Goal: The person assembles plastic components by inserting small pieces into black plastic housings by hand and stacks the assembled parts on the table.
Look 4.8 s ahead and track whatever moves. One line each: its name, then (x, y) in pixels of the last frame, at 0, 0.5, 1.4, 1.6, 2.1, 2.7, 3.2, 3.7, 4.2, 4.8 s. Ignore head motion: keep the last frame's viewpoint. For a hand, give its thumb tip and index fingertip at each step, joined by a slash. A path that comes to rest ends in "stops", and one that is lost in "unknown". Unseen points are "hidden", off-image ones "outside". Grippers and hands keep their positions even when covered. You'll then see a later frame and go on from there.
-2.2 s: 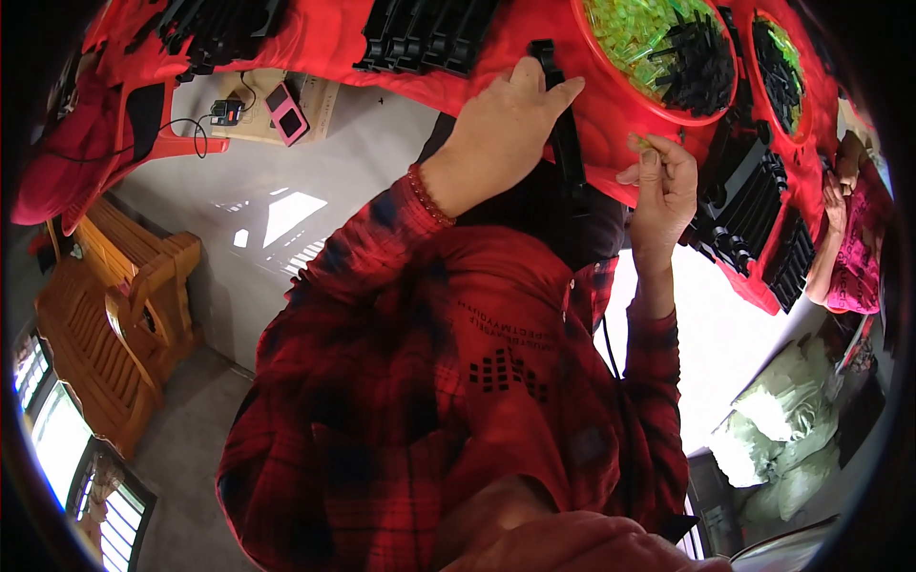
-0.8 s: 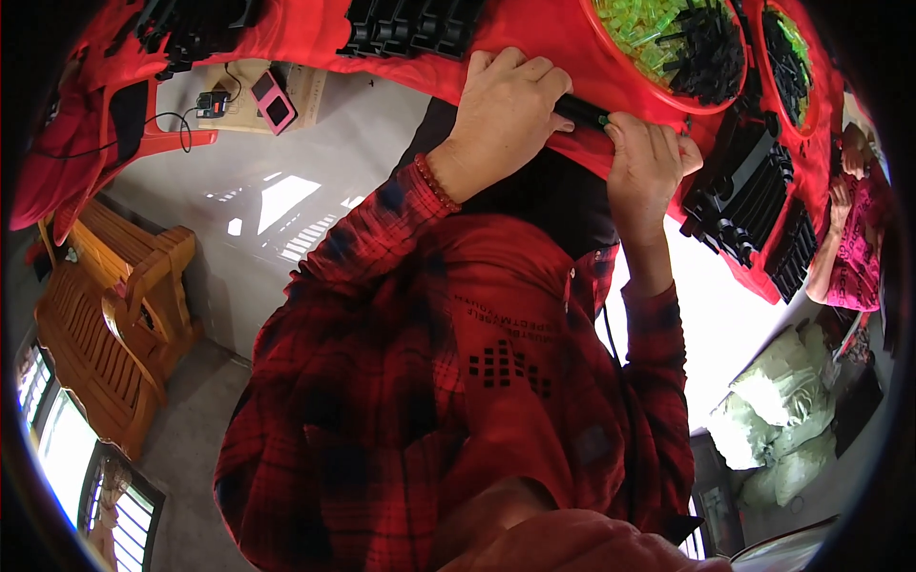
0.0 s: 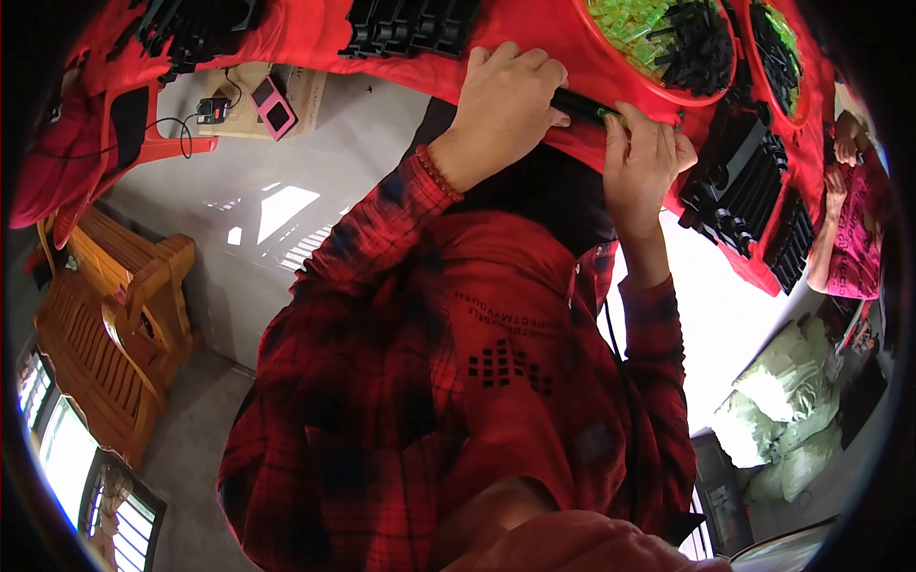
long black plastic housing: (575, 104) (574, 105) (574, 106) (574, 105) (575, 106) (573, 106) (555, 107) stops
small translucent green insert: (605, 113) (599, 113) (597, 117) (596, 116) (601, 113) (600, 113) (625, 114) (600, 113) (586, 107) (587, 105)
left hand: (564, 115)/(556, 85) (564, 117)/(558, 85) (562, 119)/(557, 87) (562, 117)/(559, 87) (563, 118)/(558, 86) (561, 116)/(556, 84) (529, 121)/(532, 95) (538, 121)/(541, 95) stops
right hand: (609, 117)/(619, 110) (606, 115)/(614, 112) (603, 123)/(612, 119) (604, 123)/(611, 118) (607, 117)/(615, 115) (605, 117)/(612, 113) (630, 126)/(639, 118) (608, 120)/(615, 112) (595, 112)/(599, 106) (595, 109)/(597, 102)

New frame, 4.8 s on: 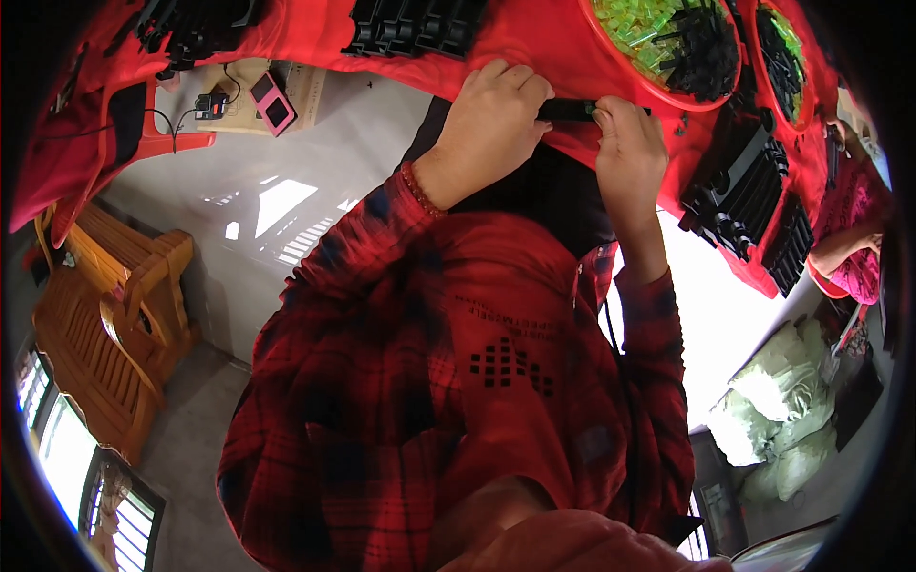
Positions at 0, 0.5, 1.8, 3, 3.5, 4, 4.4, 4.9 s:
long black plastic housing: (564, 110) (572, 115) (534, 112) (526, 104) (533, 98) (547, 107) (553, 111) (569, 108)
small translucent green insert: (591, 109) (600, 129) (561, 93) (636, 46) hidden hidden hidden hidden
left hand: (542, 124)/(547, 99) (539, 110)/(557, 86) (518, 128)/(517, 141) (505, 130)/(498, 138) (511, 131)/(506, 129) (541, 144)/(514, 118) (544, 138)/(516, 113) (551, 142)/(530, 114)
right hand: (599, 113)/(601, 106) (614, 128)/(617, 119) (569, 94)/(573, 85) (628, 53)/(632, 44) (561, 115)/(571, 94) (542, 136)/(577, 93) (545, 136)/(583, 99) (558, 135)/(600, 104)

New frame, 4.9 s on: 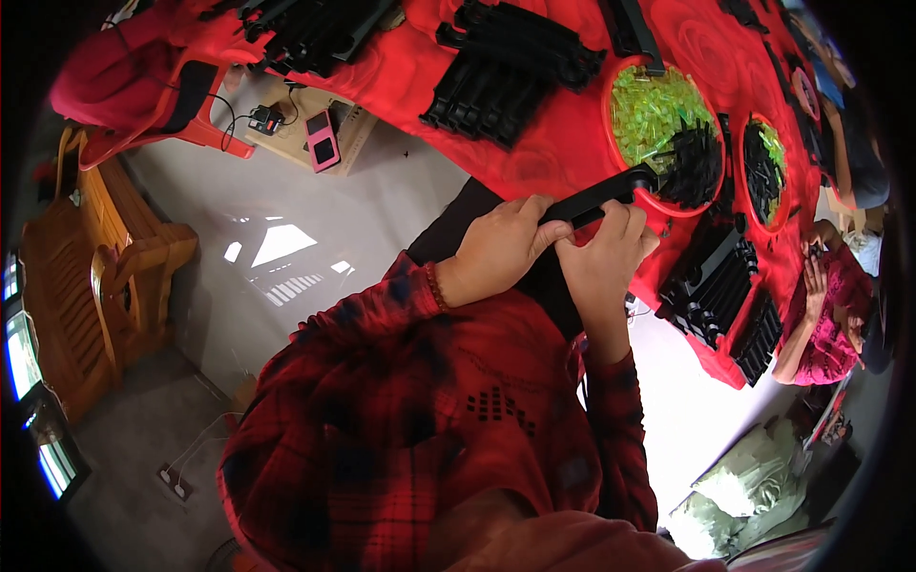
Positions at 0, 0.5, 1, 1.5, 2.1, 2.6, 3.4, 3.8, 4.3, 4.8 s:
long black plastic housing: (584, 203) (550, 180) (487, 82) (495, 66) (520, 76) stops
small bunch of black plastic housings: (630, 29) (630, 29) (630, 29) (630, 29) (630, 29) (630, 29) (630, 29) (610, 22) (637, 19) (680, 49)
left hand: (563, 230)/(549, 206) (519, 183)/(499, 179) (421, 39)/(423, 49) (429, 33)/(427, 38) (626, 25)/(613, 11) outside outside outside outside/(641, 9) (683, 7)/(681, 30)
right hand: (568, 226)/(605, 205) (589, 197)/(591, 174) (548, 114)/(550, 111) (547, 102)/(544, 88) (599, 178)/(601, 153) (599, 215)/(601, 198) (633, 166)/(643, 140) (605, 17)/(629, 26) outside (665, 24)/(709, 51)

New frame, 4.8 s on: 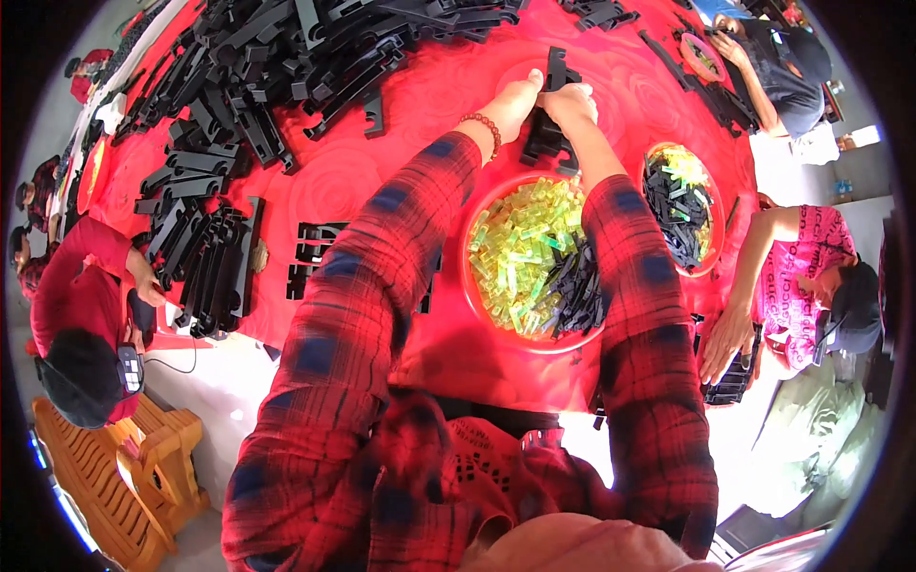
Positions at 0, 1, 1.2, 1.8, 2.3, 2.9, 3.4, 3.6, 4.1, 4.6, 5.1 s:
small bunch of black plastic housings: (550, 122) (677, 119) (675, 123) (701, 123) (701, 123) (701, 123) (701, 123) (701, 123) (701, 123) (701, 123) hidden
handful of black plastic housings: hidden hidden hidden (432, 12) (416, 19) (448, 31) (525, 56) (584, 73) (668, 108) (627, 125) hidden
heap of black plastic housings: hidden hidden hidden hidden hidden hidden hidden hidden (513, 35) (528, 34) (501, 72)
left hand: (535, 67)/(546, 91) (455, 169)/(457, 168) (429, 134)/(431, 132) (403, 39)/outside (383, 37)/outside (419, 36)/(408, 2) (484, 36)/(486, 21) (547, 56)/(546, 37) (655, 130)/(631, 78) (495, 64)/(466, 43) (490, 102)/(477, 41)
right hand: (527, 96)/(586, 93) (704, 132)/(698, 110) (705, 145)/(697, 112) (464, 45)/outside (447, 40)/(454, 7) (481, 56)/(480, 24) (564, 79)/(569, 50) (613, 96)/(614, 64) (688, 134)/(689, 109) (577, 37)/(582, 12) (459, 20)/outside

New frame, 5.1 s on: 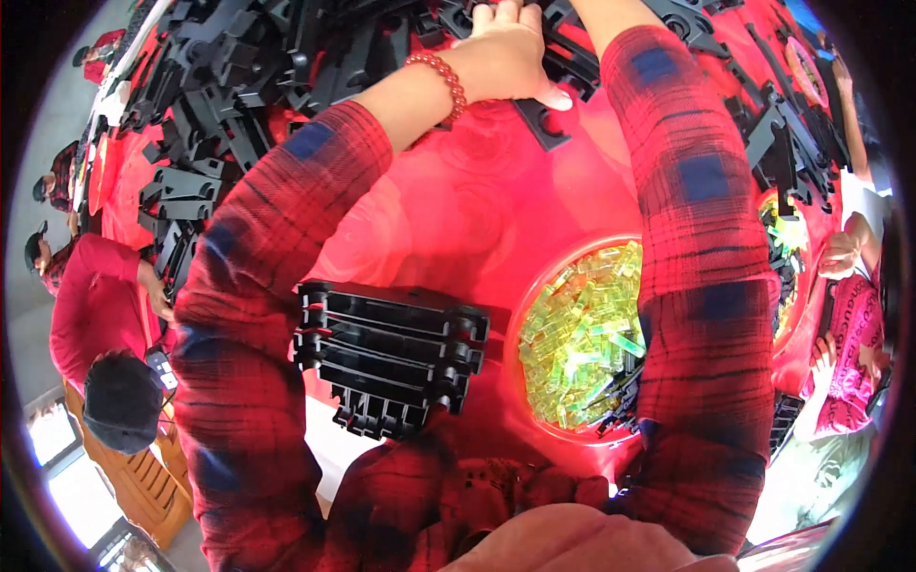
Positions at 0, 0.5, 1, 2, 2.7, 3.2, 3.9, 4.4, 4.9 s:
heap of black plastic housings: (567, 50) (685, 116) (700, 105) (731, 117) (731, 117) (731, 117) (731, 117) (731, 117) hidden
bundle of black plastic housings: hidden hidden hidden (358, 70) (475, 66) (615, 142) (636, 160) (636, 160) hidden
long black plastic housing: hidden hidden hidden hidden hidden hidden (370, 152) (432, 285) (531, 481)
left hand: (551, 93)/(532, 4) (658, 139)/(672, 64) (668, 123)/(678, 67) (356, 46)/(315, 23) (469, 49)/(437, 29) (592, 138)/(563, 94) (368, 98)/(332, 93) (327, 81)/(319, 79) (543, 498)/(554, 456)
right hand: outside (644, 19)/(648, 4) (685, 20)/(673, 2) (391, 109)/(370, 31) (511, 120)/(489, 49) (623, 205)/(615, 117) (703, 236)/(714, 187) (624, 471)/(632, 460) (499, 503)/(549, 479)

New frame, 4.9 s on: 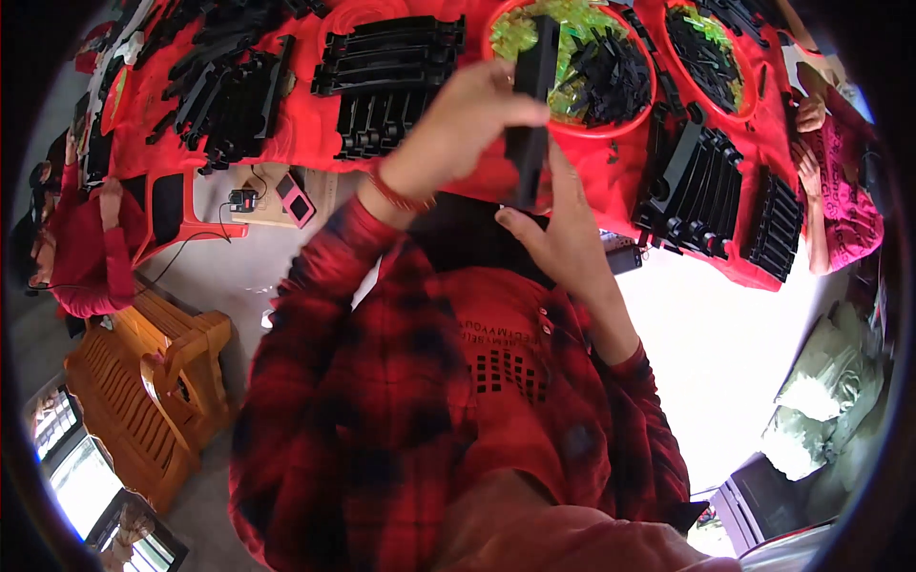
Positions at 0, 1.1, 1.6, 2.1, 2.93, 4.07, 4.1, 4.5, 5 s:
long black plastic housing: (531, 112) (491, 175) (490, 177) (489, 180) (505, 211) stops
left hand: (546, 111)/(544, 88) (470, 152)/(515, 166) (469, 157)/(512, 170) (471, 156)/(512, 171) (488, 191)/(527, 204) (490, 192)/(518, 201) (490, 191)/(519, 202) (489, 193)/(510, 197) (490, 193)/(517, 201)
right hand: (511, 206)/(554, 142) (555, 132)/(566, 125) (566, 138)/(565, 132) (573, 158)/(574, 155) (557, 124)/(564, 110) (510, 197)/(511, 190) (509, 197)/(510, 191) (508, 208)/(504, 201) (515, 196)/(514, 191)

